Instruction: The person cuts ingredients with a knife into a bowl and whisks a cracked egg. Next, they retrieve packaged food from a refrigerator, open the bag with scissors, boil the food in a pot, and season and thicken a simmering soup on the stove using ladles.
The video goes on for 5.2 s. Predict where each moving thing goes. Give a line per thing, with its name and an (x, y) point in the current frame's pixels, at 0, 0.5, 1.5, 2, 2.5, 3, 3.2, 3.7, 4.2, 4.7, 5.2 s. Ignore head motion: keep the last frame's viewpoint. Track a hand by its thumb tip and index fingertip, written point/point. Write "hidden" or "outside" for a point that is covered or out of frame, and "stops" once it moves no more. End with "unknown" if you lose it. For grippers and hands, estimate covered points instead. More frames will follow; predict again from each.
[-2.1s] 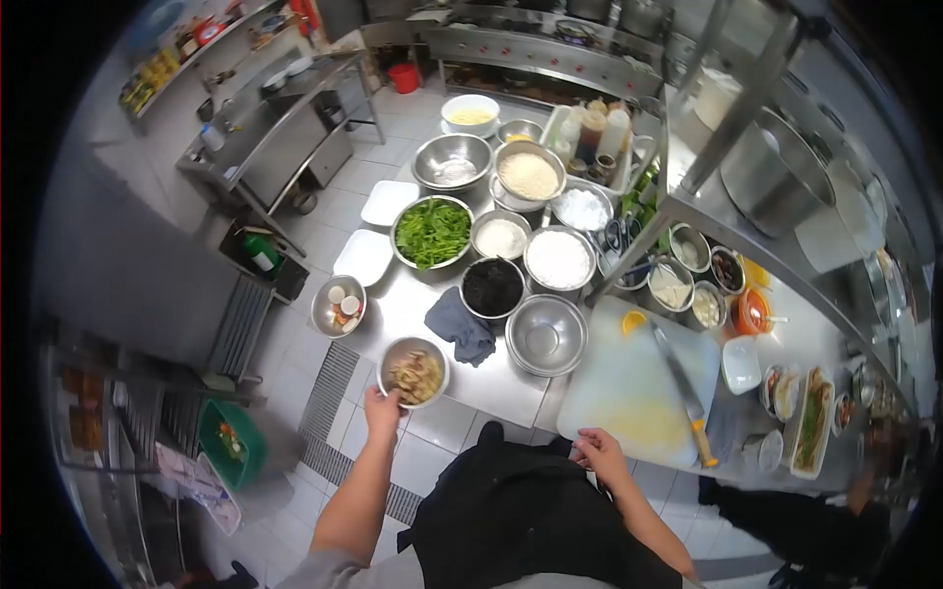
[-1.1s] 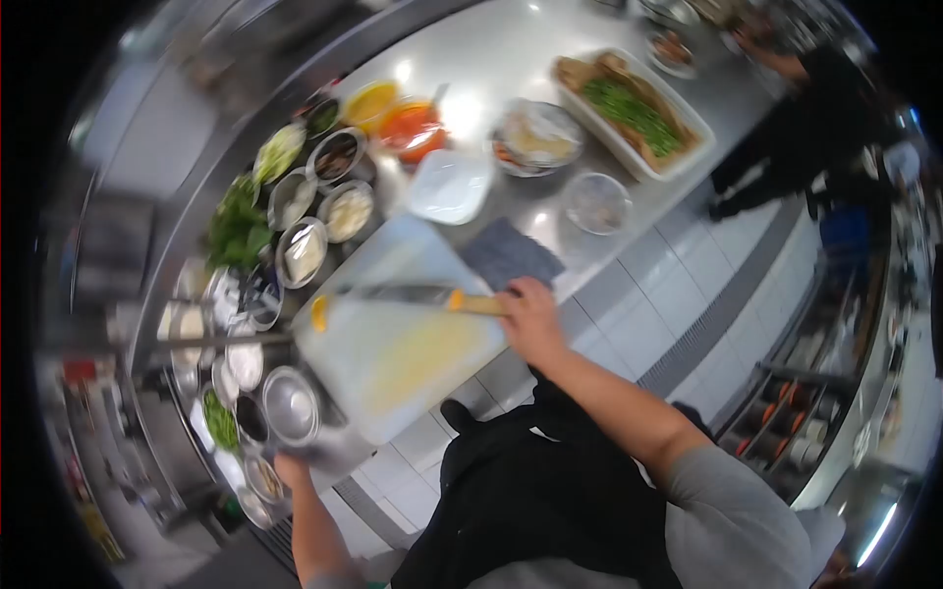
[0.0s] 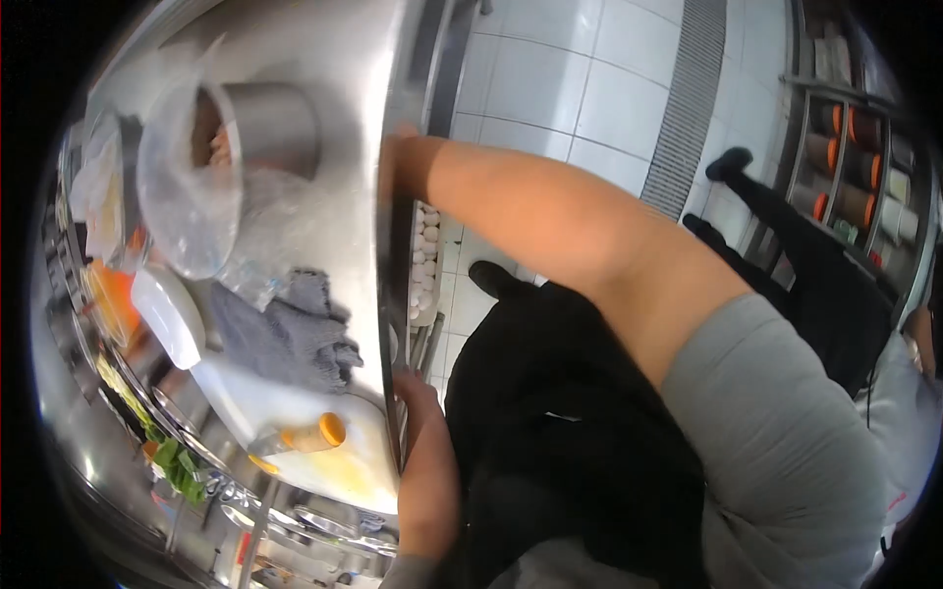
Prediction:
round white plate: hidden hidden (445, 465) (374, 497) (343, 494) (343, 494) (343, 494) (343, 494) (343, 494) hidden hidden
round white bowl: hidden hidden (285, 426) (233, 397) (233, 394) (238, 404) (237, 404) (239, 396) (258, 482) (340, 503) (319, 500)
left hand: (376, 356)/(379, 361) (370, 332)/(376, 332) (439, 474)/(416, 470) (389, 513)/(374, 508) outside unknown
right hand: (376, 163)/(367, 150) (365, 172)/(357, 160) (319, 542)/(314, 514) (288, 474)/(284, 458) (289, 472)/(284, 456) (286, 482)/(281, 465) (287, 481)/(281, 463) (284, 468)/(279, 455) (287, 544)/(283, 525) (341, 535)/(324, 536) (108, 341)/(99, 333)

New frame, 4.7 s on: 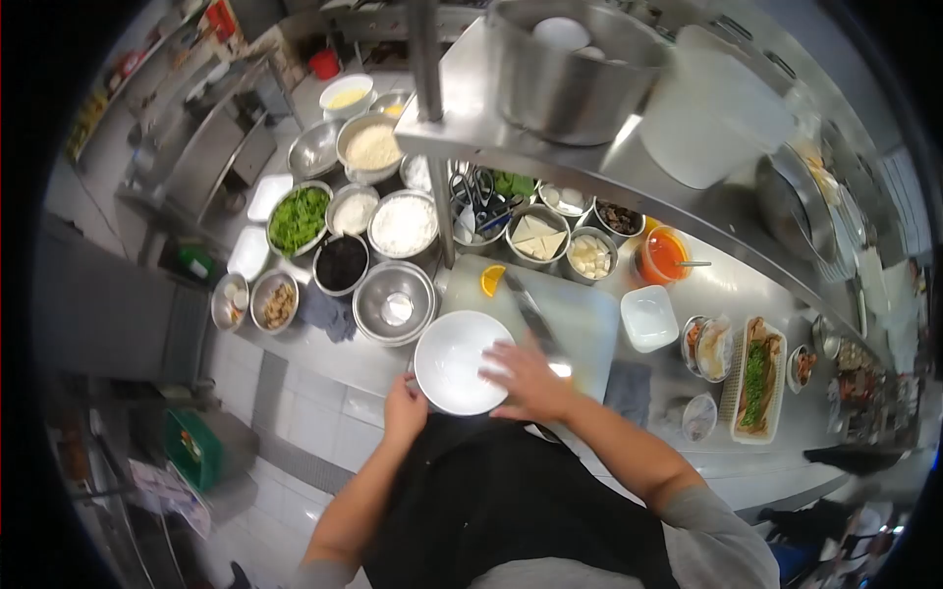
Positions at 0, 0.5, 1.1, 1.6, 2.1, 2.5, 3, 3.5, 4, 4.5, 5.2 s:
round white bowl: (464, 362) (482, 348) stops
pinch of green herbs: hidden hidden hidden hidden hidden hidden (544, 290) (472, 359) stops
left hand: (421, 385)/(414, 376) (390, 417)/(382, 409) (403, 484)/(400, 481) (400, 483)/(396, 479) (401, 496)/(396, 492) (404, 500)/(400, 496) (376, 405)/(374, 396) (530, 251)/(532, 243) (526, 253)/(526, 247) (559, 247)/(554, 228) (567, 248)/(553, 236)
right hand: (500, 393)/(497, 373) (629, 172)/(635, 162) (628, 168)/(627, 164) (640, 158)/(639, 150) (630, 166)/(627, 161) (642, 155)/(639, 154) (557, 283)/(549, 270) (509, 360)/(490, 350) (519, 391)/(506, 384) (489, 384)/(489, 382) (526, 386)/(526, 388)

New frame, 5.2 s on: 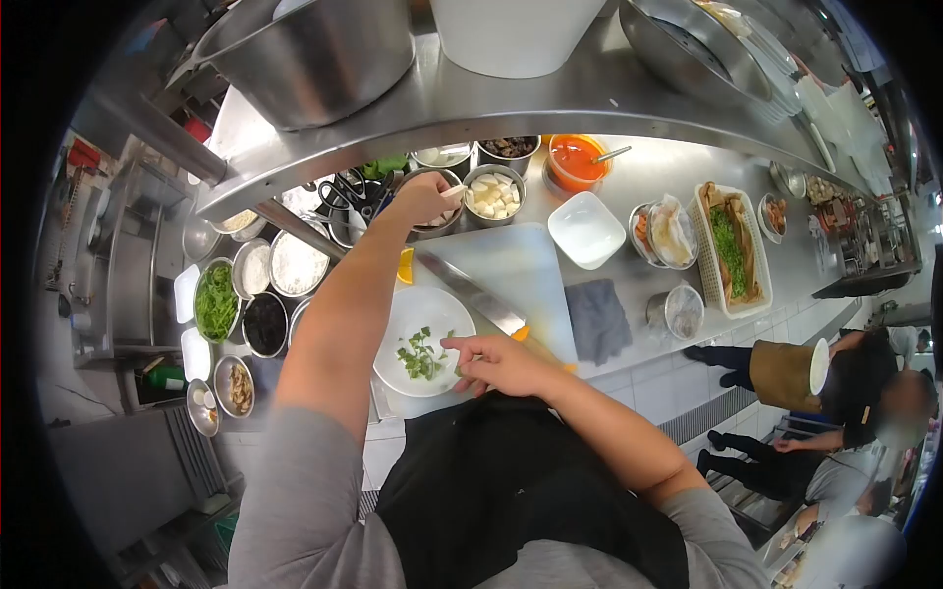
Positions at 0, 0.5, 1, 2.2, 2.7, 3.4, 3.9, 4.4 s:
long knife with yellow handle: (497, 312) (497, 312) (548, 308) (608, 344) (605, 341) (594, 343) (612, 349) (601, 347)
piece of white tofu: (454, 191) (453, 232) (538, 340) (541, 328) stops
left hand: (461, 200)/(444, 194) (457, 242)/(445, 228) (534, 344)/(533, 328) (529, 331)/(536, 318) stops
right hand: (472, 366)/(473, 369) (581, 374)/(588, 346) (597, 347)/(594, 321) (670, 352)/(671, 344) (666, 347)/(667, 340) (649, 350)/(651, 343) (675, 360)/(675, 351) (659, 355)/(660, 347)

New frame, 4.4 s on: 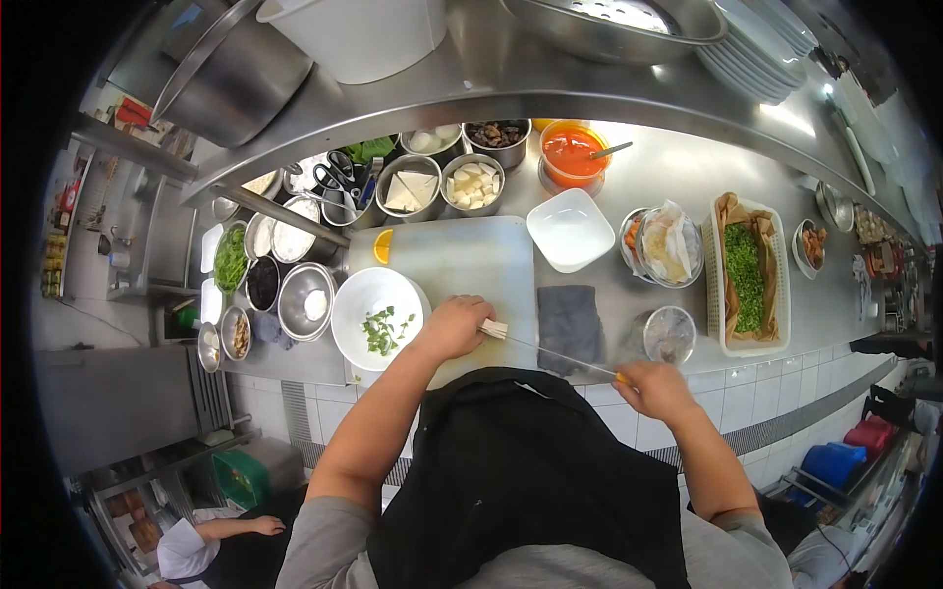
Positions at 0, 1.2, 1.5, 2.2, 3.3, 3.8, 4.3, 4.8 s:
long knife with yellow handle: (567, 358) (577, 354) (565, 348) (598, 358) (518, 348) stops
right hand: (620, 381)/(624, 372) (635, 376)/(639, 366) (622, 368)/(625, 357) (660, 379)/(661, 366) (565, 387)/(570, 375) (565, 390)/(571, 385) stops

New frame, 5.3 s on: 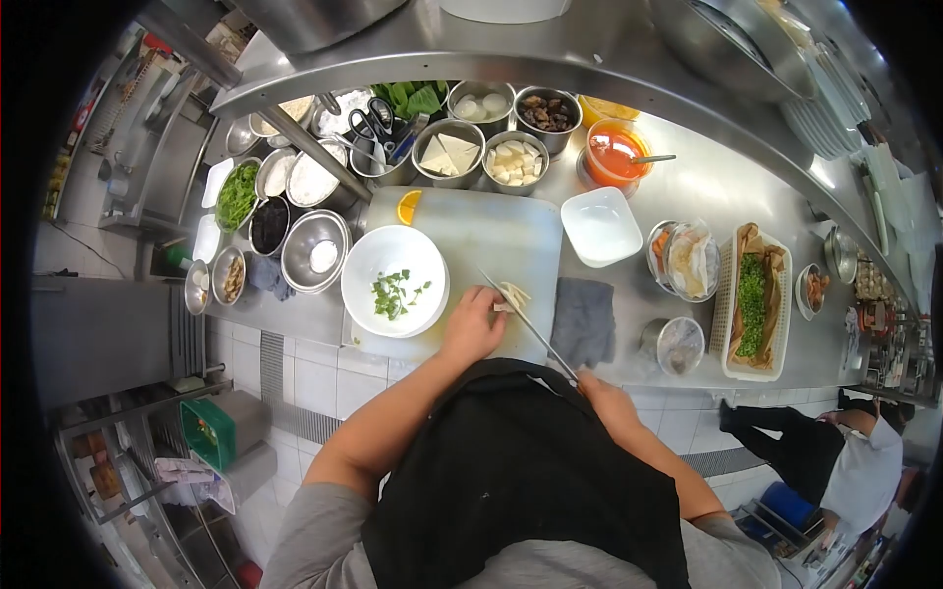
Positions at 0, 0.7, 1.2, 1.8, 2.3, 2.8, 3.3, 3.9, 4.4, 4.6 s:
long knife with yellow handle: (541, 339) (537, 336) (541, 341) (541, 342) (539, 345) (539, 349) (522, 326) (550, 344) (520, 322) (471, 318)
piece of white tofu: (510, 299) (509, 295) (510, 294) (512, 292) (509, 293) (507, 296) (507, 296) (512, 300) (459, 276) (409, 295)
left hand: (503, 309)/(499, 298) (501, 309)/(500, 298) (498, 309)/(499, 299) (498, 307)/(496, 301) (492, 309)/(492, 304) (487, 317)/(488, 312) (408, 303)/(413, 278) (490, 303)/(507, 273) (437, 280)/(452, 255) (409, 306)/(414, 256)
right hand: (580, 390)/(581, 381) (574, 387)/(575, 376) (577, 392)/(577, 380) (585, 395)/(581, 383) (583, 399)/(581, 386) (586, 397)/(587, 385) (592, 363)/(593, 346) (576, 367)/(578, 382) (552, 343)/(560, 362) (507, 326)/(520, 347)

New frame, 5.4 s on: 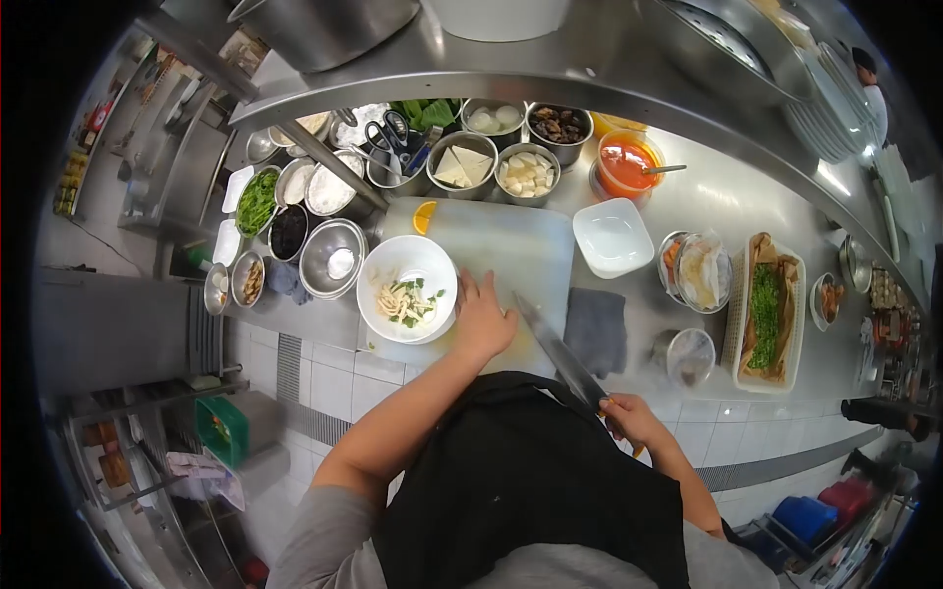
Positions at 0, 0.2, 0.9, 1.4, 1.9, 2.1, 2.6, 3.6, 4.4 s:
small steel bowl of sliced brown ingredients: (248, 278) (248, 278) (248, 278) (248, 278) (248, 278) (248, 278) (248, 278) (258, 272) (263, 245)
long knife with yellow handle: (569, 365) (553, 355) (548, 357) (541, 276) stops
round white bowl: (407, 289) (407, 289) (407, 289) (407, 289) (400, 289) (398, 288) (409, 340) (260, 342) (265, 310)
pinch of green herbs: (410, 302) (410, 302) (410, 302) (410, 302) (388, 302) (381, 301) (385, 349) (252, 350) (253, 313)
piece of white tofu: (402, 303) (402, 303) (402, 303) (402, 303) (394, 308) (393, 304) (397, 351) (263, 355) (265, 321)
left hand: (512, 308)/(485, 269) (510, 310)/(482, 272) (496, 322)/(500, 307) (379, 298)/(357, 272) (388, 308)/(381, 281) (386, 315)/(376, 283) (357, 334)/(357, 321) (256, 360)/(249, 354) (255, 330)/(260, 325)
right hand: (603, 398)/(605, 414) (591, 389)/(594, 406) (585, 385)/(590, 399) (580, 331)/(581, 311) (447, 290)/(462, 266) (446, 288)/(452, 263) (442, 352)/(446, 318) (265, 289)/(270, 276) (273, 266)/(277, 247)

